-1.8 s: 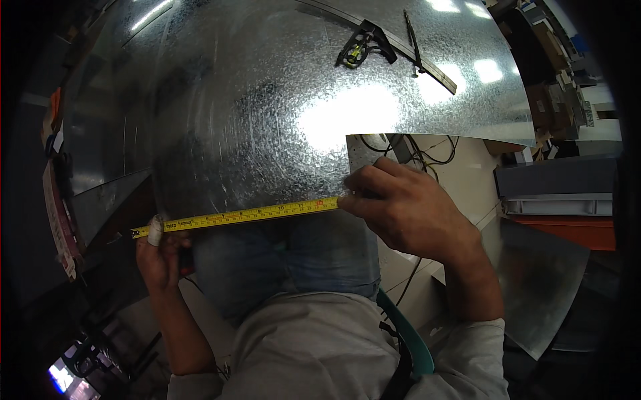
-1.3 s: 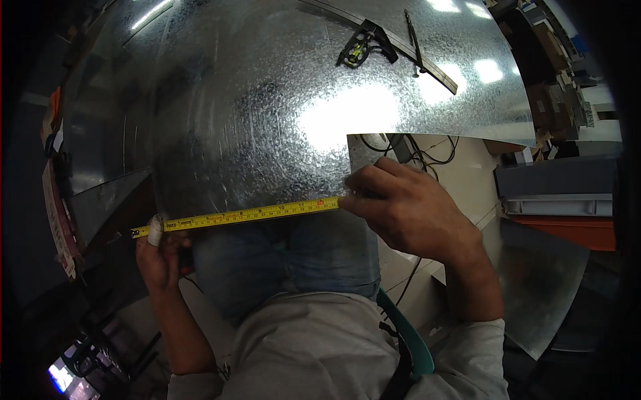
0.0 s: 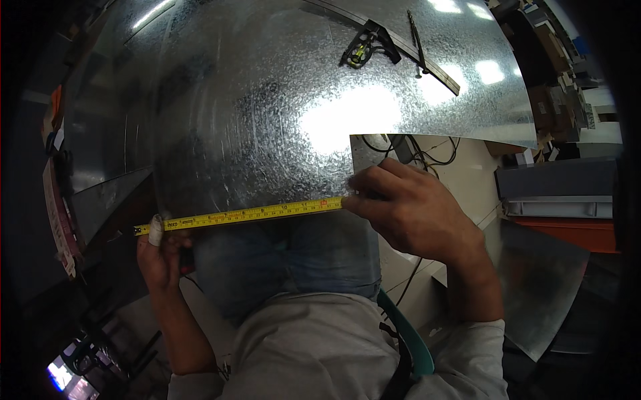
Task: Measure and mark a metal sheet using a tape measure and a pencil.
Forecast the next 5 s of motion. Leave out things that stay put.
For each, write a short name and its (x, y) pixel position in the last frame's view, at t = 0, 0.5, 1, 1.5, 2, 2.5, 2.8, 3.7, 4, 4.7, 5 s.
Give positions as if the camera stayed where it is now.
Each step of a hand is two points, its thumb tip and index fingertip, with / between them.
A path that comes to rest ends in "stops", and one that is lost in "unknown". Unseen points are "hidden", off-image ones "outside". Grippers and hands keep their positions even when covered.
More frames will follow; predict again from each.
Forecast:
tape measure with yellow blade and orange case: (258, 213) (258, 213) (258, 213) (259, 213) (258, 213) (255, 211) (266, 211) (275, 209) (279, 207) (258, 203) (257, 207)
dark metal scriber: (417, 43) (417, 43) (417, 43) (417, 43) (417, 43) (417, 43) (417, 43) (417, 43) (417, 43) (447, 9) (252, 103)
left hand: (154, 220)/(167, 215) (154, 220)/(167, 215) (154, 221)/(167, 215) (154, 221)/(167, 215) (154, 220)/(168, 214) (232, 218)/(261, 213) (247, 198)/(270, 204) (251, 200)/(269, 201) (260, 199)/(276, 198) (275, 190)/(295, 195) (274, 190)/(295, 196)
right hand: (367, 215)/(357, 201) (367, 215)/(357, 201) (367, 215)/(357, 201) (367, 215)/(357, 201) (369, 214)/(356, 203) (373, 212)/(353, 202) (375, 211)/(354, 202) (421, 64)/(425, 55) (418, 51)/(432, 59) (439, 9)/outside (210, 107)/(213, 73)

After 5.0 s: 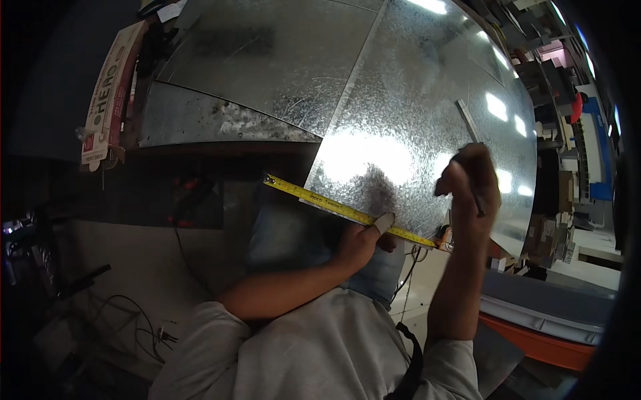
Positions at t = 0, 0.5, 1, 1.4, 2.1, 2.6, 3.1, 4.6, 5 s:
dark metal scriber: (473, 188) (396, 176) (370, 140) (360, 146) (359, 146) (357, 146) (341, 151) (364, 160) (364, 161)
right hand: (450, 167)/(452, 145) (350, 177)/(349, 172) (333, 178)/(333, 179) (328, 182)/(328, 183) (326, 183)/(324, 183) (325, 186)/(324, 185) (318, 172)/(322, 170) (325, 190)/(328, 188) (325, 190)/(327, 188)

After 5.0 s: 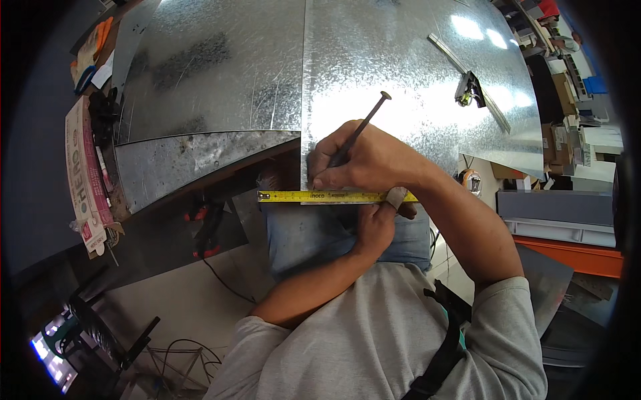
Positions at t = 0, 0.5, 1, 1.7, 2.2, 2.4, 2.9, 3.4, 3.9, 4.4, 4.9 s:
tape measure with yellow blade and orange case: (359, 198) (361, 197) (360, 197) (312, 196) (374, 196) (376, 196) (480, 123) (498, 90) (493, 85) stops
dark metal scriber: (353, 138) (354, 138) (353, 138) (356, 153) (498, 191) (477, 194) (488, 126) (506, 101) (483, 175) (364, 343) (434, 218)
combination square: (471, 87) (471, 87) (471, 87) (471, 87) (471, 87) (471, 87) (471, 87) (471, 87) (503, 124) (269, 245) (304, 208)
left hand: (398, 189)/(406, 191) (398, 190)/(404, 188) (398, 190)/(404, 189) (393, 191)/(403, 194) (398, 184)/(405, 192) (396, 184)/(399, 188) (388, 225)/(391, 218) (345, 222)/(350, 216) (303, 218)/(310, 212) (261, 265)/(284, 235) (309, 211)/(312, 191)
right hand: (323, 185)/(324, 180) (324, 184)/(326, 179) (323, 185)/(326, 180) (329, 186)/(329, 179) (487, 152)/(489, 135) (467, 184)/(479, 172) (473, 115)/(475, 114) (488, 92)/(504, 100) (519, 170)/(531, 171) (353, 351)/(361, 334) (401, 203)/(392, 197)

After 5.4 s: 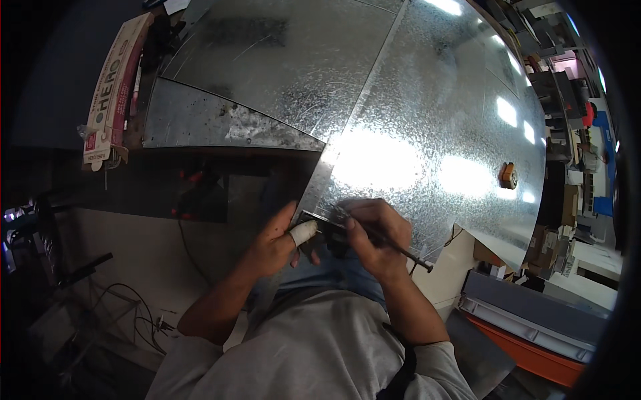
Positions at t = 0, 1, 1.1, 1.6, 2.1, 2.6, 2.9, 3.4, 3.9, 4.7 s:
dark metal scriber: (386, 241) (370, 248) (370, 248) (370, 246) (372, 243) (376, 234) (382, 226) (374, 217) (367, 183) (379, 201)
right hand: (351, 220)/(354, 216) (340, 224)/(345, 222) (340, 223)/(345, 221) (341, 222)/(345, 220) (340, 222)/(345, 220) (342, 219)/(345, 210) (346, 216)/(346, 208) (339, 220)/(340, 214) (340, 210)/(343, 205) (341, 213)/(344, 212)

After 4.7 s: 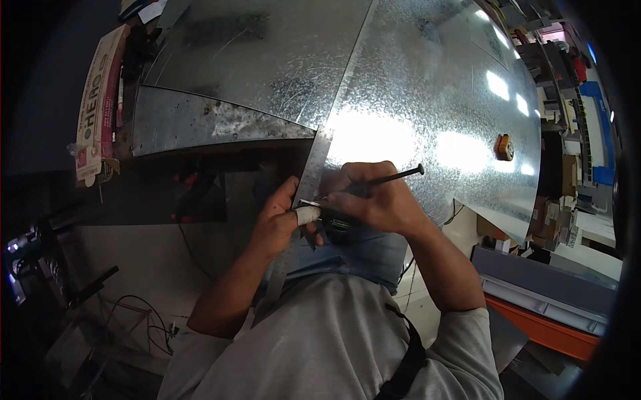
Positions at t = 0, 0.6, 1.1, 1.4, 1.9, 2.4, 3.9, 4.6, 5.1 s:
dark metal scriber: (373, 183) (368, 182) (472, 91) (474, 170) (478, 251) (421, 270) (405, 254) (456, 290) (475, 271)
combination square: (304, 202) (304, 202) (307, 205) (304, 207) (219, 221) (172, 142) (220, 162) (335, 185) (333, 211)
rectangular galvanized metal sheet: (403, 108) (403, 108) (403, 108) (403, 108) (403, 108) (403, 108) (411, 116) (397, 140) (385, 136)
left hand: (315, 209)/(317, 195) (314, 209)/(316, 195) (315, 209)/(317, 194) (309, 213)/(317, 191) (215, 218)/(223, 190) (160, 116)/(175, 102) (210, 134)/(234, 132) (327, 153)/(347, 162) (323, 188)/(342, 194)
right hand: (335, 198)/(338, 197) (334, 200)/(337, 196) (425, 76)/(427, 76) (445, 138)/(448, 133) (477, 219)/(467, 218) (416, 246)/(392, 253) (386, 232)/(371, 225) (432, 288)/(423, 273) (452, 267)/(448, 248)

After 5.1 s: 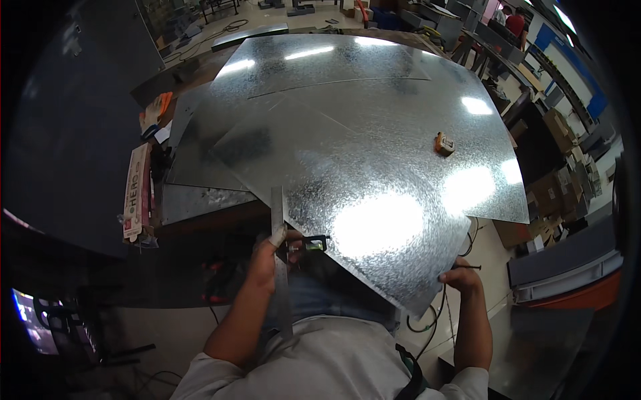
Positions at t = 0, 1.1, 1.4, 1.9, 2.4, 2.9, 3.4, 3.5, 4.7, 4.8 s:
tape measure with yellow blade and orange case: (444, 144) (444, 144) (444, 144) (430, 150) (321, 243) (324, 238) (332, 265) (331, 260) (307, 225) (306, 224)
dark metal scriber: (465, 266) (401, 171) (354, 129) stops
combination square: (288, 243) (297, 128) (324, 111) stops
rectangular galvanized metal sheet: (346, 190) (331, 184) stops
left hand: (277, 228)/(297, 233) (291, 142)/(292, 132) (335, 121)/(329, 106) (360, 177)/(370, 174) (309, 222)/(317, 224) (233, 214)/(246, 219) (111, 170)/(115, 174) (107, 169)/(111, 178) (192, 208)/(188, 194) (197, 209)/(194, 194)
right hand: (443, 275)/(435, 261) (399, 173)/(403, 172) (405, 134)/(410, 127) (419, 161)/(428, 139) (310, 258)/(317, 217) (408, 263)/(401, 249) (501, 299)/(492, 278) (501, 289)/(494, 276) (520, 262)/(519, 260) (520, 262)/(519, 261)

